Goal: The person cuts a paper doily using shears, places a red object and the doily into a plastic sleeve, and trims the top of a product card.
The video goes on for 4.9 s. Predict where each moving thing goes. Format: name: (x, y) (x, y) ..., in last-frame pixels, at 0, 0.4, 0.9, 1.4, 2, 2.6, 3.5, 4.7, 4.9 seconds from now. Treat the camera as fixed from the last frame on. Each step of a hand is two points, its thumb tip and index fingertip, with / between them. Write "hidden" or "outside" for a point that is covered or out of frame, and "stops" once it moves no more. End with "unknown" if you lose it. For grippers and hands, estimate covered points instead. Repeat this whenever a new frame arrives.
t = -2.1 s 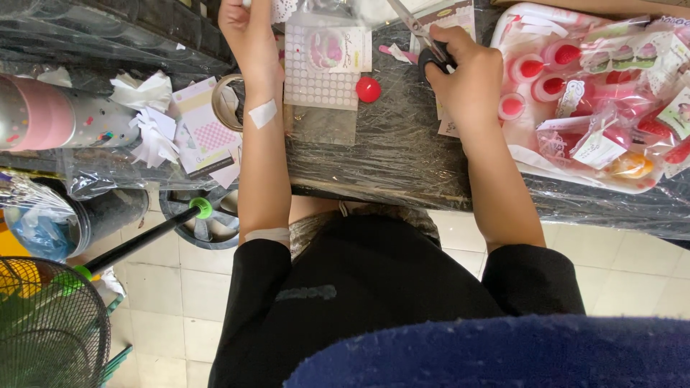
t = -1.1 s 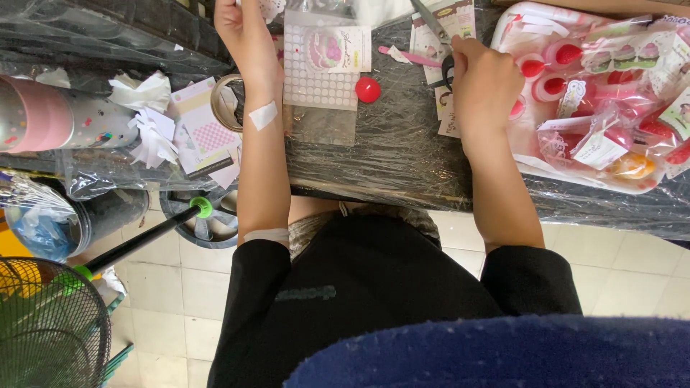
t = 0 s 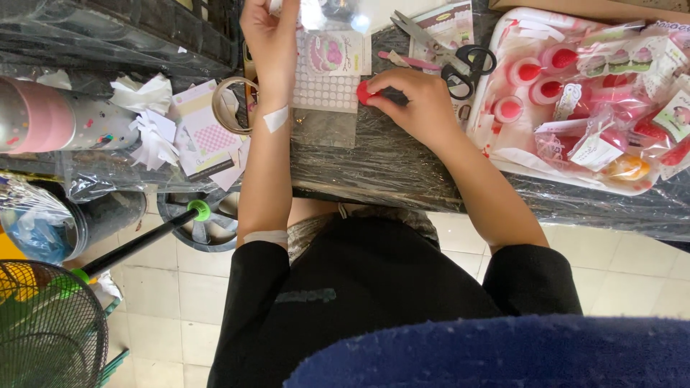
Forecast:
red strawberry-shaped object: (367, 92) (375, 80) (393, 60) (382, 81) (391, 79) (425, 76) (435, 78) (432, 78) (425, 83)
clear plastic sleeve: (327, 14) (335, 12) (343, 17) (338, 27) outside (337, 16) (397, 25) (382, 31) (376, 36)
white paper doily: hidden hidden hidden hidden hidden hidden hidden (364, 14) (350, 17)
left hand: outside (321, 11)/outside (340, 58)/(335, 52) (351, 32)/(345, 13) (328, 2)/outside (334, 19)/(347, 5) (398, 57)/(397, 35) (376, 41)/(370, 16) (363, 30)/(365, 4)
right hand: (367, 101)/(370, 88) (387, 76)/(392, 70) (417, 52)/(421, 51) (389, 75)/(396, 66) (382, 91)/(393, 70) (406, 64)/(405, 62) (400, 73)/(417, 49) (417, 59)/(424, 54) (406, 69)/(413, 63)

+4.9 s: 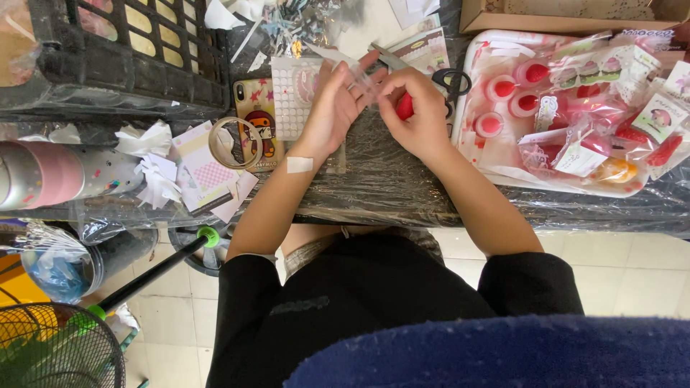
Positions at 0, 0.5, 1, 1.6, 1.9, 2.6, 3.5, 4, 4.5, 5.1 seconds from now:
red strawberry-shaped object: (405, 106) (410, 107) (409, 107) (387, 122) (383, 128) hidden (398, 107) (373, 96) (364, 88) (358, 76)
clear plastic sleeve: (354, 69) (353, 74) (359, 71) (350, 82) (350, 85) (352, 94) (320, 76) (326, 74) (345, 82) (352, 76)
white paper doily: (329, 55) (327, 63) (327, 61) (327, 68) (331, 69) (337, 74) (308, 60) (308, 59) (324, 64) (322, 61)
left hand: (341, 66)/(344, 41) (344, 68)/(323, 38) (342, 67)/(326, 32) (324, 58)/(324, 29) (320, 58)/(327, 28) (319, 56)/(347, 40) (277, 37)/(325, 35) (275, 43)/(317, 31) (302, 49)/(334, 34) (315, 51)/(327, 22)
right hand: (384, 96)/(388, 91) (383, 94)/(398, 92) (383, 91)/(384, 81) (362, 122)/(366, 101) (355, 129)/(355, 95) (356, 135)/(347, 90) (389, 92)/(390, 64) (369, 115)/(390, 70) (370, 98)/(381, 79) (380, 91)/(386, 83)

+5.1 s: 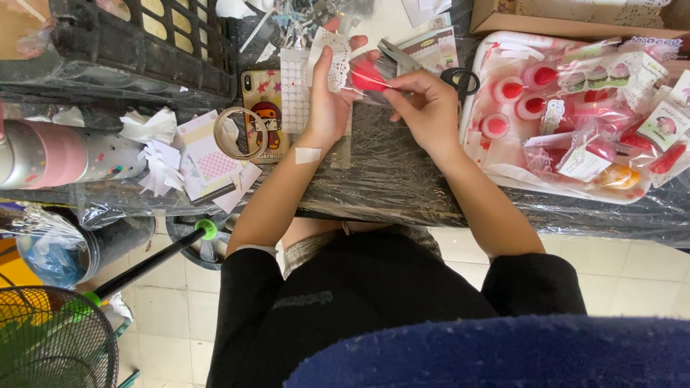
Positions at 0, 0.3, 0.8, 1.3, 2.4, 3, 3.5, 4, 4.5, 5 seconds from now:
red strawberry-shaped object: (367, 77) (368, 77) (373, 83) (384, 76) (391, 79) (387, 78) (383, 75) (376, 68) (385, 97) (382, 92)
clear plastic sleeve: (361, 75) (363, 73) (373, 79) (384, 73) (390, 75) (389, 74) (386, 73) (388, 66) (385, 90) (384, 84)
white paper doily: (332, 59) (336, 61) (346, 70) (357, 62) (368, 62) (363, 59) (359, 57) (357, 75) (388, 115) (381, 106)
left hand: (325, 50)/(337, 21) (343, 59)/(352, 26) (367, 73)/(376, 47) (372, 77)/(352, 37) (385, 85)/(376, 54) (379, 83)/(363, 42) (372, 77)/(363, 48) (367, 80)/(361, 52) (372, 78)/(374, 62) (366, 69)/(367, 72)
right hand: (388, 92)/(395, 84) (388, 95)/(392, 89) (389, 93)/(408, 82) (396, 86)/(401, 72) (395, 87)/(405, 59) (393, 88)/(407, 58) (397, 84)/(404, 63) (401, 78)/(417, 55) (395, 85)/(406, 80) (411, 69)/(419, 71)

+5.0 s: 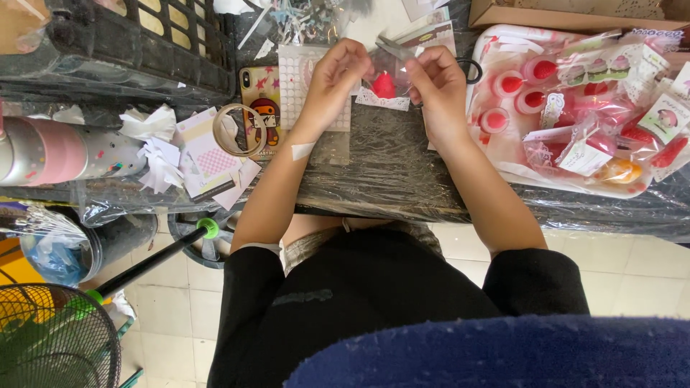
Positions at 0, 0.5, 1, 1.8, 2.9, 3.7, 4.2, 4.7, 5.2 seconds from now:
red strawberry-shaped object: (384, 85) (382, 76) (383, 94) (372, 87) (296, 51) (388, 90) (383, 78) stops
clear plastic sleeve: (385, 78) (384, 72) (386, 85) (378, 79) (295, 43) (390, 83) (383, 76) stops
white paper doily: (383, 100) (386, 85) (393, 107) (393, 98) (324, 70) (401, 108) (388, 102) stops
white product card with pink cake picture: (310, 73) (310, 73) (310, 73) (310, 73) (310, 73) (310, 73) (329, 80) stops
small pink thank-you card: hidden hidden hidden (442, 140) (397, 130) (402, 128) stops
small green-bordered card: hidden hidden hidden (433, 120) (451, 114) (437, 125) stops
clear sheet of adhesive dots: (309, 105) (309, 105) (309, 105) (309, 105) (309, 105) (309, 105) (309, 105) (309, 105) (342, 123)
left hand: (367, 62)/(368, 65) (360, 60)/(363, 61) (365, 62)/(364, 66) (352, 56)/(351, 63) (247, 20)/(257, 24) (371, 64)/(368, 66) (320, 75)/(313, 53) (327, 87)/(317, 64) (319, 64)/(314, 51)
right hand: (413, 62)/(421, 64) (421, 60)/(416, 67) (417, 63)/(423, 60) (458, 121)/(464, 91) (403, 154)/(397, 133) (432, 99)/(444, 60) (431, 88)/(448, 58) stops

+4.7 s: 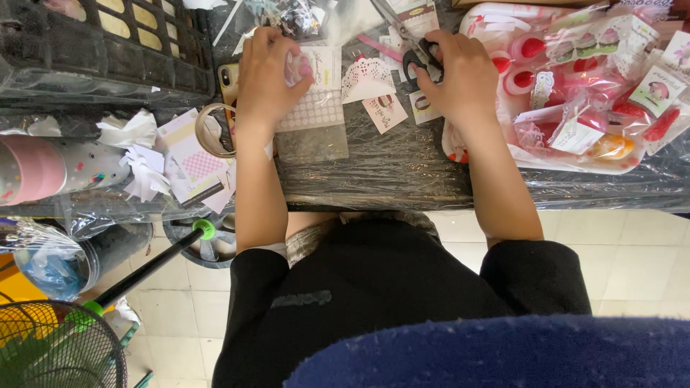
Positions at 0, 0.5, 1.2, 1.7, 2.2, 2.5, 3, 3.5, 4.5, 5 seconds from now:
black-handled scissors: (410, 41) (412, 42) (425, 48) (425, 48) (425, 48) (425, 48) (425, 48) (425, 48) (413, 48) (416, 43)
white product card with pink cake picture: (310, 68) (305, 67) (395, 46) (378, 65) (380, 64) (379, 66) (375, 65) (374, 65) (343, 42) (317, 26)
clear sheet of adhesive dots: (310, 106) (319, 113) stops
left hand: (306, 76)/(294, 53) (295, 53)/(289, 39) (358, 66)/(348, 61) (333, 63)/(321, 54) (357, 73)/(342, 50) (358, 75)/(350, 64) (355, 72)/(348, 67) (353, 71)/(348, 66) (329, 52)/(324, 51) (309, 35)/outside
right hand: (418, 69)/(431, 41) (417, 69)/(430, 42) (403, 58)/(403, 51) (396, 66)/(400, 44) (395, 67)/(405, 53) (392, 68)/(404, 58) (394, 68)/(401, 56) (395, 68)/(402, 56) (418, 66)/(428, 38) (422, 62)/(428, 29)

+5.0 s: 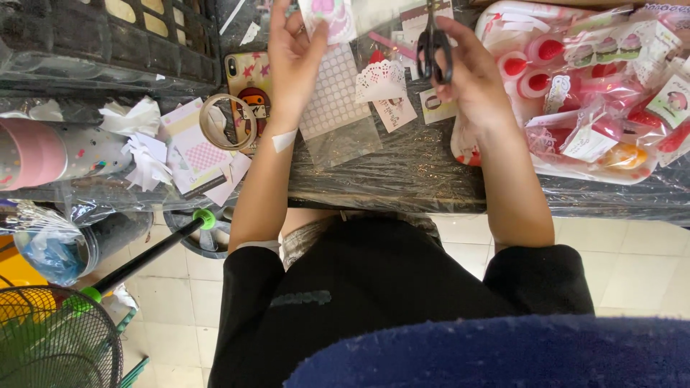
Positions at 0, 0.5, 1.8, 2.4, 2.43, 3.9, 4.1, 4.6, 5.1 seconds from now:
black-handled scissors: (431, 38) (430, 46) (392, 83) (390, 82) (390, 83) (383, 82) (381, 83) (385, 86) (385, 87)
white product card with pink cake picture: (328, 16) (349, 24) (370, 37) (370, 38) (370, 38) (363, 40) (363, 41) (371, 43) (371, 44)
left hand: (319, 25)/outside (344, 43)/(345, 30) (366, 64)/(352, 14) (367, 65)/(351, 7) (367, 65)/(351, 8) (365, 69)/(343, 15) (367, 68)/(342, 14) (369, 72)/(348, 17) (372, 76)/(352, 20)
right hand: (434, 58)/(441, 23) (408, 80)/(411, 40) (408, 129)/(384, 99) (408, 131)/(384, 101) (408, 131)/(384, 102) (393, 131)/(386, 110) (392, 132)/(386, 112) (394, 136)/(389, 113) (395, 138)/(393, 114)

